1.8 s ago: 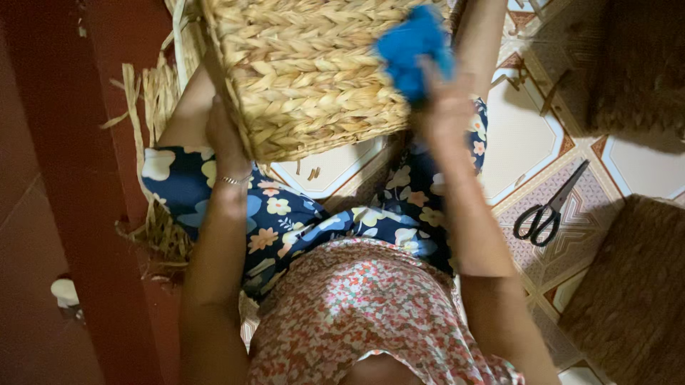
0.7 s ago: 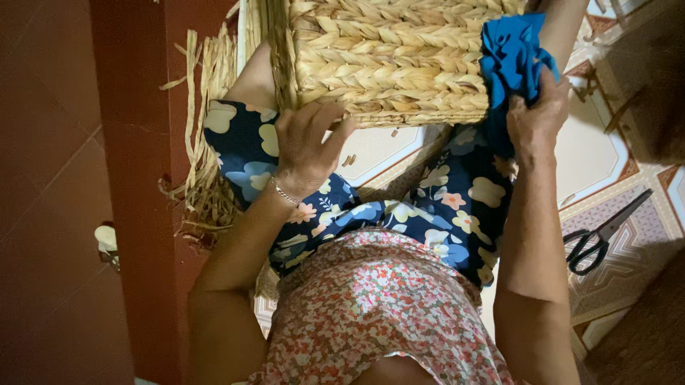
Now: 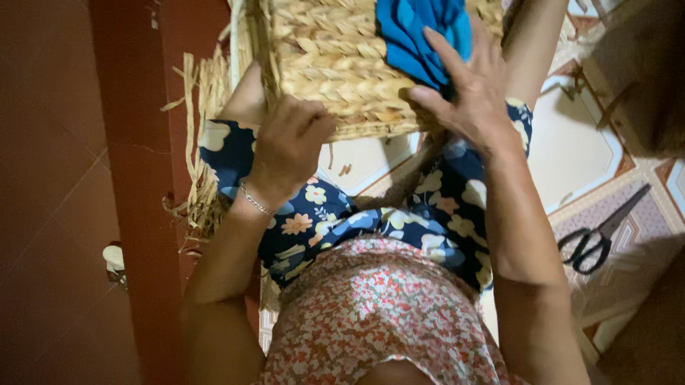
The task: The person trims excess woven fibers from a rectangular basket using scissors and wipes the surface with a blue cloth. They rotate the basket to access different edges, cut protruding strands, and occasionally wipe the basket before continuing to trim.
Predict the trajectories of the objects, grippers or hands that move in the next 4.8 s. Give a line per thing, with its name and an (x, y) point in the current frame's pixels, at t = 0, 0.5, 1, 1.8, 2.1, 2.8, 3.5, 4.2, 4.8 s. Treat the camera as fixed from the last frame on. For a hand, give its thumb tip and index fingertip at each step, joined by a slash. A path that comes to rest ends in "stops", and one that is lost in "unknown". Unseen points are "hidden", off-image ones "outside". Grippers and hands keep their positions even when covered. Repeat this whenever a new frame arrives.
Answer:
rectangular woven basket: (369, 56) (361, 17) (339, 1) (357, 49) (352, 43) (363, 40) stops
blue cloth: (423, 34) (444, 45) stops
black-handled scissors: (600, 232) (600, 232) (608, 203) (410, 187) (368, 177) (363, 165) (461, 172) (445, 183) (441, 179)
left hand: (330, 128)/(329, 124) (334, 84)/(321, 91) (309, 91)/(304, 95) (305, 89)/(312, 96) (313, 82)/(305, 95) (329, 87)/(320, 93) (365, 118)/(367, 109) (366, 119)/(372, 112) (363, 117)/(373, 112)
right hand: (417, 94)/(433, 34) (578, 188)/(581, 185) (572, 214)/(600, 214) (428, 204)/(434, 171) (379, 192)/(388, 156) (368, 183)/(379, 146) (442, 196)/(476, 159) (440, 209)/(457, 169) (441, 208)/(456, 169)

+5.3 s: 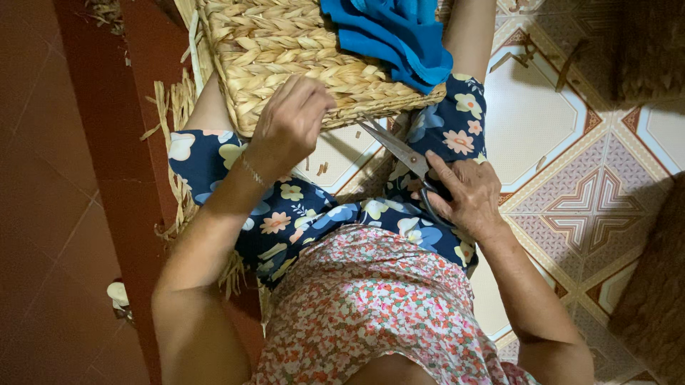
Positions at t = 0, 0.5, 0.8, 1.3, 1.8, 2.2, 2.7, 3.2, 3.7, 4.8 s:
rectangular woven basket: (318, 48) (322, 62) (315, 66) (308, 70) (306, 71) (304, 72) (305, 72) (307, 68) (305, 71) (303, 71)
black-handled scissors: (415, 163) (406, 172) (402, 176) (401, 179) (404, 178) (405, 171) (402, 162) (416, 172) (407, 166) (407, 182)
left hand: (322, 106)/(328, 105) (324, 162)/(328, 148) (336, 159)/(332, 127) (330, 158)/(329, 125) (329, 159)/(326, 125) (329, 160)/(328, 128) (329, 163)/(329, 130) (329, 162)/(329, 130) (334, 164)/(328, 130) (325, 162)/(319, 140)
right hand: (425, 195)/(428, 155) (420, 204)/(418, 166) (407, 207)/(410, 168) (414, 209)/(412, 171) (414, 208)/(412, 167) (426, 202)/(415, 158) (428, 184)/(415, 139) (416, 198)/(414, 161) (430, 189)/(417, 153) (426, 211)/(420, 169)

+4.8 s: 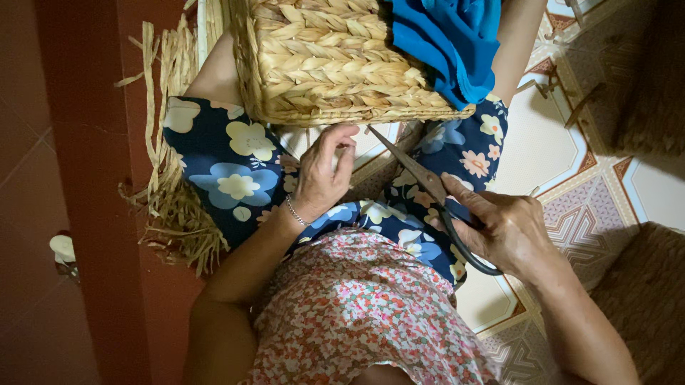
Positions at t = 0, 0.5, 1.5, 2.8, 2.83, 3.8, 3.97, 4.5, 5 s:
rectangular woven basket: (353, 48) (349, 51) (353, 51) (355, 38) (354, 38) (358, 13) (363, 5) outside outside
blue cloth: (452, 43) (452, 43) (452, 43) (452, 43) (452, 43) (452, 43) (452, 43) (452, 43) outside
black-handled scissors: (433, 187) (440, 179) (432, 178) (425, 165) (425, 165) (540, 166) (537, 175) (515, 153) (515, 153)
left hand: (351, 148)/(352, 125) (357, 150)/(360, 120) (359, 138)/(366, 108) (360, 96)/(363, 89) (360, 97)/(364, 89) (358, 98)/(362, 84) (345, 83)/(345, 64) (273, 22)/outside (244, 12)/outside
right hand: (447, 220)/(450, 177) (444, 207)/(455, 166) (447, 213)/(445, 171) (443, 200)/(441, 153) (443, 200)/(441, 152) (512, 184)/(533, 170) (514, 183)/(538, 179) (441, 70)/(487, 10) outside

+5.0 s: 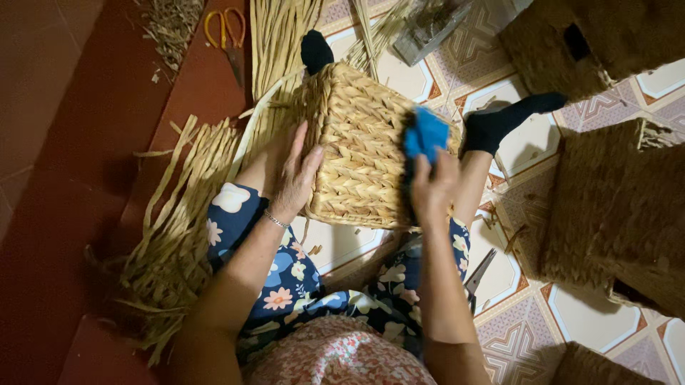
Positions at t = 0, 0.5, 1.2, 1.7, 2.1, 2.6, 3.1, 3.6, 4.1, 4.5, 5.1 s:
rectangular woven basket: (369, 148) (371, 150) (383, 153) (396, 159) (393, 159) (394, 164) (357, 159) (372, 160) (399, 161) (407, 161) (395, 161)
blue cloth: (426, 139) (438, 165) (448, 154) (383, 169) (461, 174) (397, 114) (454, 171) (329, 180) (447, 188) (427, 188) (490, 188)
left hand: (316, 149)/(304, 123) (312, 147)/(298, 125) (306, 150)/(300, 129) (309, 146)/(302, 130) (312, 144)/(306, 126) (313, 151)/(298, 133) (324, 155)/(304, 132) (325, 160)/(306, 133) (320, 148)/(310, 131) (320, 149)/(316, 132) (306, 97)/(295, 90)
right hand: (422, 154)/(434, 145) (430, 179)/(440, 161) (434, 180)/(440, 160) (364, 203)/(357, 178) (454, 196)/(459, 175) (370, 145)/(378, 116) (463, 168)/(473, 158) (358, 204)/(351, 184) (433, 210)/(440, 191) (406, 227)/(403, 202) (492, 174)/(496, 169)

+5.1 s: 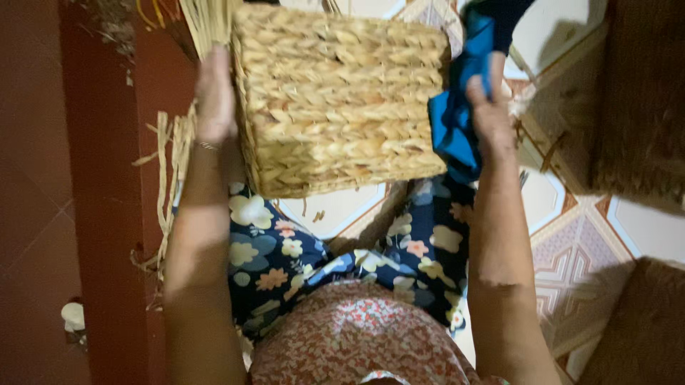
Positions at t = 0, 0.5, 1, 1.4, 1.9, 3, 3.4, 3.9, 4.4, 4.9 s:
rectangular woven basket: (340, 98) (343, 77) (357, 80) (378, 79) (363, 97) (393, 99) (386, 97) (378, 64) (369, 83) (391, 70)
blue cloth: (462, 102) (481, 86) (500, 87) (341, 83) (457, 33) (315, 136) (464, 15) (397, 14) (468, 6) (320, 113)
left hand: (216, 48)/(214, 42) (172, 64)/(193, 23) (276, 121)/(241, 104) (287, 116)/(275, 101) (284, 115)/(263, 102) (272, 103)/(279, 92) (274, 100)/(279, 91) (289, 127)/(285, 116) (291, 134)/(288, 125) (293, 138)/(293, 130)
right hand: (473, 82)/(480, 74) (487, 69)/(490, 58) (492, 86)/(512, 67) (301, 141)/(285, 110) (411, 62)/(410, 36) (304, 177)/(280, 167) (455, 70)/(450, 33) (397, 72)/(377, 44) (447, 51)/(456, 22) (319, 160)/(282, 143)

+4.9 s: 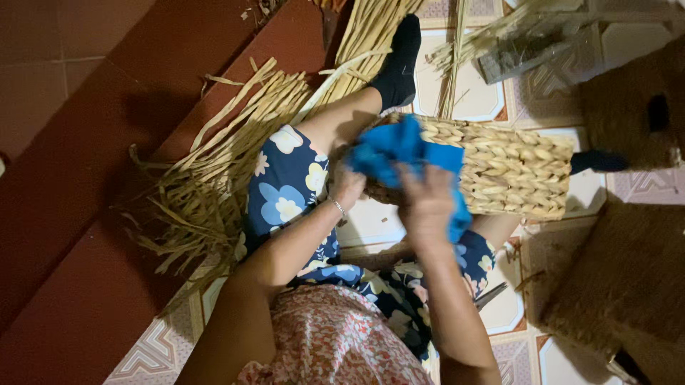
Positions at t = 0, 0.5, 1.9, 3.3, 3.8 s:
rectangular woven basket: (471, 166) (467, 165) (462, 161) (428, 156) (437, 156)
blue cloth: (407, 160) (522, 162) (470, 161) stops
black-handled scissors: (484, 299) (484, 299) (507, 309) (353, 197) (363, 208)
left hand: (363, 164)/(367, 159) (371, 150)/(371, 153) (365, 154)/(366, 153) (357, 158)/(359, 161) (350, 158)/(353, 158)
right hand: (418, 191)/(409, 162) (540, 176)/(544, 155) (511, 305)/(507, 310) (361, 208)/(357, 220) (358, 219)/(362, 216)

